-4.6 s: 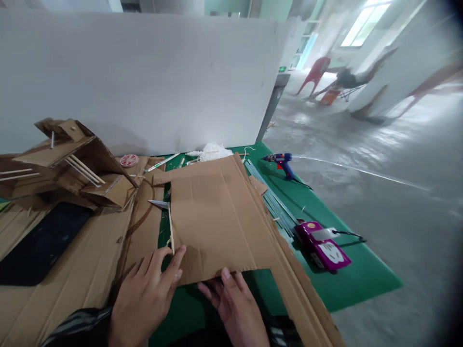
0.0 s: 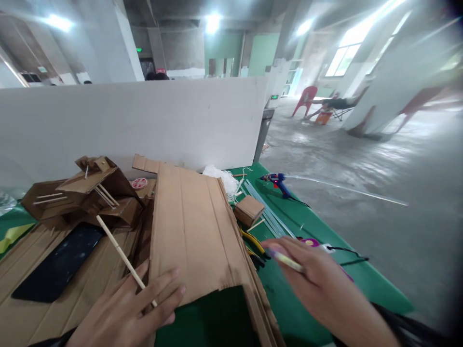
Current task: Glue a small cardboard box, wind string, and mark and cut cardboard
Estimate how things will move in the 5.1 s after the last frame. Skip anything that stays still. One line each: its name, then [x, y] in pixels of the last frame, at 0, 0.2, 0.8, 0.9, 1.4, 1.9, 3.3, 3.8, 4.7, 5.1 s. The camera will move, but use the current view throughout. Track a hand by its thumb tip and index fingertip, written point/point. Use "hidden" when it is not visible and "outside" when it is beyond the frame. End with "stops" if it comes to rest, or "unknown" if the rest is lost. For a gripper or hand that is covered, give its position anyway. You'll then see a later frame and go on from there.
large notched cardboard sheet: [194, 227] [197, 225] [199, 230] [203, 234] [203, 230] [208, 225] [208, 219] stops
thin wooden stick: [125, 259] [126, 262] [151, 274] [154, 272] [159, 269] [163, 256] [171, 229] stops
yellow pencil with purple dots: [286, 260] [259, 264] [266, 246] [269, 247] [266, 219] [270, 186] [199, 250] [259, 244] [256, 257] [254, 262]
small cardboard box: [249, 210] [249, 210] [249, 210] [249, 210] [250, 208] [256, 195] [185, 264] [189, 270] [189, 274] [190, 274]
left hand: [160, 309]/[183, 294] [160, 308]/[183, 298] [176, 329]/[196, 318] [178, 325]/[199, 316] [175, 311]/[200, 308] [182, 297]/[200, 287] [181, 292]/[184, 255] [178, 292]/[184, 258] [175, 294]/[185, 256] [176, 296]/[186, 256]
right hand: [266, 255]/[263, 262] [253, 258]/[251, 262] [258, 246]/[259, 253] [260, 246]/[261, 254] [261, 221]/[266, 215] [258, 201]/[271, 186] [204, 283]/[190, 242] [246, 229]/[235, 220] [217, 254]/[237, 270] [217, 257]/[235, 269]

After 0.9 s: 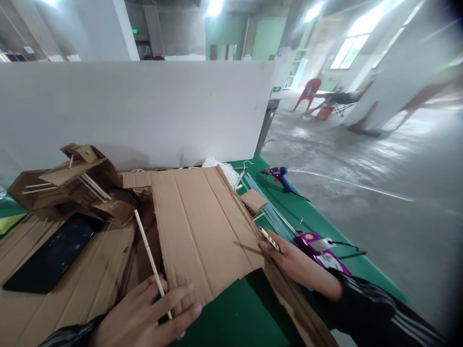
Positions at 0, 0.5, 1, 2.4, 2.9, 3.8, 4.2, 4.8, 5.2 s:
large notched cardboard sheet: [203, 227] [202, 222] [208, 218] [208, 211] stops
thin wooden stick: [153, 264] [157, 261] [162, 248] [170, 221] stops
yellow pencil with purple dots: [271, 240] [268, 213] [274, 180] [199, 243] [264, 239] [257, 251] [256, 255] stops
small cardboard box: [253, 200] [254, 201] [261, 188] [186, 258] [189, 263] [188, 268] stops
left hand: [178, 317]/[199, 308] [174, 302]/[199, 300] [182, 289]/[200, 279] [180, 283]/[183, 248] [177, 283]/[183, 250] stops
right hand: [261, 240]/[262, 247] [263, 215]/[268, 209] [261, 194]/[274, 179] [204, 276]/[189, 234] [249, 223]/[237, 213] [218, 247]/[237, 263] [217, 250]/[236, 262] [218, 249]/[235, 262] [217, 255]/[237, 264]

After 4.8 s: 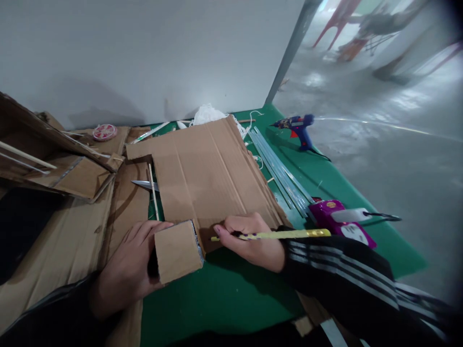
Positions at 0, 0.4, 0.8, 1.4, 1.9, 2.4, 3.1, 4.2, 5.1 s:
thin wooden stick: [154, 193] [154, 193] [154, 193] [154, 193] [154, 193] [154, 193] [151, 206] [198, 222] [201, 220]
yellow pencil with purple dots: [270, 235] [265, 237] [271, 228] [271, 233] [264, 229] [299, 241] [309, 175] [240, 223] [232, 228]
small cardboard box: [178, 252] [179, 251] [179, 251] [178, 251] [179, 250] [157, 218] [292, 160] [284, 163] [284, 163]
left hand: [164, 264]/[173, 226] [165, 264]/[173, 226] [164, 265]/[174, 226] [164, 264]/[174, 226] [165, 265]/[174, 227] [161, 246]/[151, 205] [156, 209]/[156, 205] [201, 229]/[203, 225] [207, 226]/[204, 223]
right hand: [217, 229]/[240, 245] [216, 236]/[242, 247] [220, 228]/[239, 244] [218, 226]/[233, 243] [218, 224]/[235, 243] [239, 239]/[231, 201] [273, 170]/[318, 143] [224, 210]/[220, 187] [219, 217]/[209, 202]

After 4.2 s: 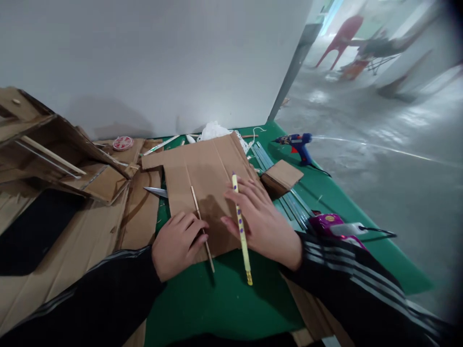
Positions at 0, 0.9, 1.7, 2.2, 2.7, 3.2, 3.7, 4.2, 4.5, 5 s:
thin wooden stick: [203, 227] [205, 226] [204, 219] [202, 216] stops
yellow pencil with purple dots: [242, 229] [235, 235] [233, 248] [229, 247] [229, 247] [229, 247] [295, 223] [220, 149] [219, 154] [218, 156]
left hand: [205, 234]/[207, 231] [212, 232]/[208, 229] [205, 224]/[208, 221] [205, 221]/[207, 220] stops
right hand: [228, 217]/[225, 195] [223, 224]/[214, 209] [217, 266]/[208, 223] [217, 257]/[208, 225] [217, 257]/[208, 224] [217, 261]/[207, 223] [223, 195]/[218, 198] [189, 155]/[202, 168] [189, 161]/[202, 173] [189, 163]/[201, 174]

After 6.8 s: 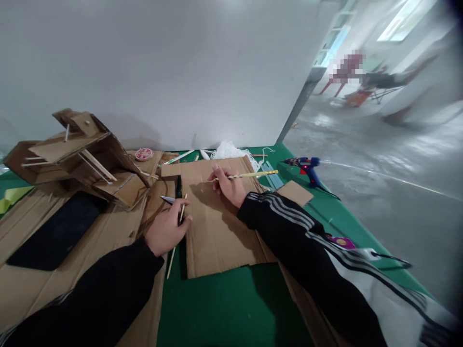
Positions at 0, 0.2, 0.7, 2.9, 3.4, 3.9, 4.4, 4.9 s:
large notched cardboard sheet: [219, 210] [219, 210] [233, 195] [214, 264] [221, 256] [219, 250] [212, 252] [211, 246]
thin wooden stick: [176, 236] [179, 237] [164, 223] [170, 232] [168, 197] [162, 192] [168, 196] [166, 195]
yellow pencil with purple dots: [242, 175] [239, 192] [333, 255] [460, 276] [301, 209] [289, 194] [266, 227] [233, 272]
small cardboard box: [295, 194] [295, 194] [295, 194] [295, 194] [295, 194] [281, 199] [255, 238] [218, 293]
left hand: [189, 216]/[189, 203] [188, 211]/[188, 203] [178, 205]/[175, 195] [196, 240]/[200, 235] [186, 196]/[188, 195] [179, 190]/[181, 188] [185, 196]/[188, 195] [183, 196]/[186, 194]
right hand: [215, 164]/[210, 181] [216, 179]/[213, 183] [298, 209]/[306, 191] [327, 216]/[305, 214] [312, 212]/[315, 203] [290, 200]/[303, 189] unknown

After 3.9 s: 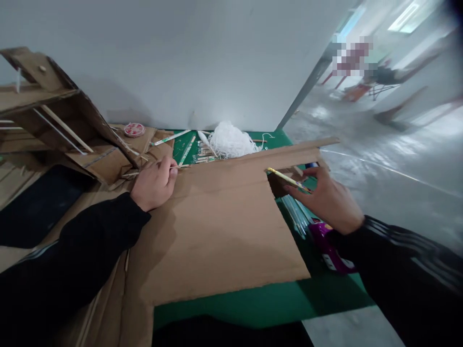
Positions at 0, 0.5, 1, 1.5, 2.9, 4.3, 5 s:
large notched cardboard sheet: [213, 231] [207, 233] [205, 227] stops
thin wooden stick: [156, 171] [162, 175] [160, 174] [150, 202] [150, 202] [154, 236] [156, 215]
yellow pencil with purple dots: [288, 179] [263, 210] [229, 252] [228, 252] [241, 203] [239, 203] [307, 216]
small cardboard box: [284, 182] [256, 219] [217, 272] [219, 272] [209, 238] [209, 238] [289, 192]
left hand: [174, 169]/[176, 168] [181, 176]/[183, 176] [178, 177]/[182, 175] [175, 237]/[186, 219] [189, 268]/[200, 253] [189, 263]/[197, 250] [160, 213]/[162, 196]

